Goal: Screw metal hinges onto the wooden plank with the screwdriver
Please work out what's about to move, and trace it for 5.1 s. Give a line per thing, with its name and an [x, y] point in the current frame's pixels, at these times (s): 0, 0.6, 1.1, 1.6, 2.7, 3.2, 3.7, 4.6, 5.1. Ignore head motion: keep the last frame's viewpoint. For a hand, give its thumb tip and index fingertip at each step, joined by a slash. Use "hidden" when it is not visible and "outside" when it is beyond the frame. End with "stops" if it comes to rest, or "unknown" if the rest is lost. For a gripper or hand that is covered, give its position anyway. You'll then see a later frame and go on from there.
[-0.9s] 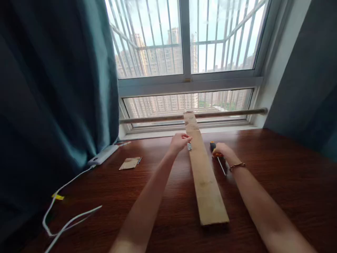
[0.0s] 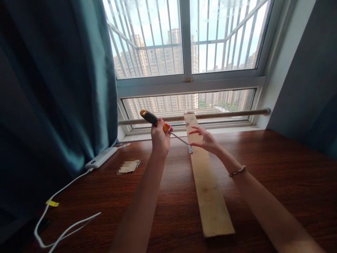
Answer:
black and yellow screwdriver: [165, 126] [167, 135] [171, 133] [175, 131] [175, 129] [176, 129] [177, 125] [180, 128] [175, 127]
left hand: [163, 117]/[162, 121] [168, 123]/[165, 131] [175, 124]/[171, 131] [182, 129]/[174, 128] [179, 125]/[173, 124] [179, 126]/[173, 124] [183, 127]/[176, 121] [187, 129]/[183, 125] [182, 130]/[181, 128]
right hand: [190, 145]/[191, 127] [192, 153]/[194, 134] [192, 153]/[194, 136] [192, 153]/[194, 136] [192, 153]/[194, 138] stops

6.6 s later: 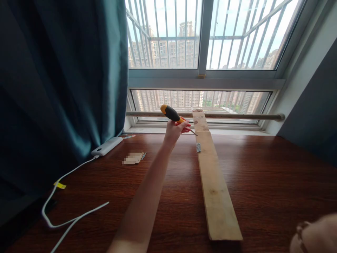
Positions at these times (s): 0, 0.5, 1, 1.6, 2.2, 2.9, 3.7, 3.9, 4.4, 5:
black and yellow screwdriver: [180, 120] [178, 120] [179, 123] [186, 127] [186, 127] [187, 127] [196, 120] [199, 120] [190, 122] [190, 121]
left hand: [190, 121]/[186, 120] [188, 121]/[185, 120] [187, 122]/[185, 122] [193, 126]/[190, 126] [195, 126]/[193, 128] [196, 127]/[193, 128] [205, 121]/[201, 122] [206, 123]/[204, 120] [200, 121]/[192, 123] [197, 123]/[191, 117]

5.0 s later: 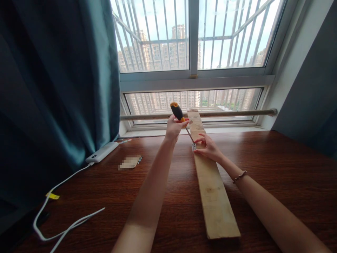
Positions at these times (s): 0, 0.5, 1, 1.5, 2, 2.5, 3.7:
black and yellow screwdriver: [183, 121] [183, 122] [184, 122] [184, 124] [178, 125] [180, 128] [187, 128]
left hand: [191, 123]/[184, 117] [188, 116]/[183, 117] [190, 115]/[183, 116] [181, 114]/[181, 115] [181, 118]/[174, 118] [184, 122]/[176, 122] [196, 125]/[186, 123]

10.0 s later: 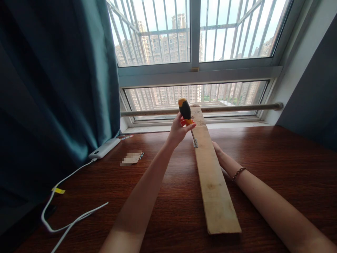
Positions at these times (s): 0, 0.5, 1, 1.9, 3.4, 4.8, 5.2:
left hand: [198, 126]/[191, 116] [193, 121]/[186, 115] [194, 122]/[187, 116] [192, 121]/[186, 116] [192, 123]/[185, 117] stops
right hand: [202, 142]/[199, 143] [203, 141]/[198, 143] [202, 141]/[198, 143] [208, 135]/[195, 143] stops

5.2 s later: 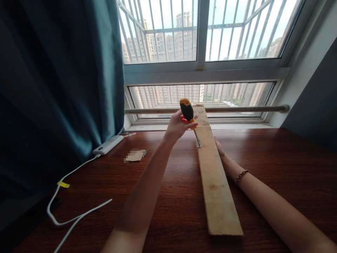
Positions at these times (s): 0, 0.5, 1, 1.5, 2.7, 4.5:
black and yellow screwdriver: [191, 122] [183, 117] [183, 155] [189, 156] [192, 156] hidden
left hand: [200, 125]/[192, 117] [186, 115]/[181, 108] [189, 144]/[185, 146] [196, 144]/[195, 147] [199, 147]/[195, 146] unknown
right hand: [212, 137]/[202, 141] [212, 136]/[202, 141] [213, 135]/[212, 137] [201, 147]/[202, 144] [198, 146]/[200, 146] [198, 141]/[198, 139]

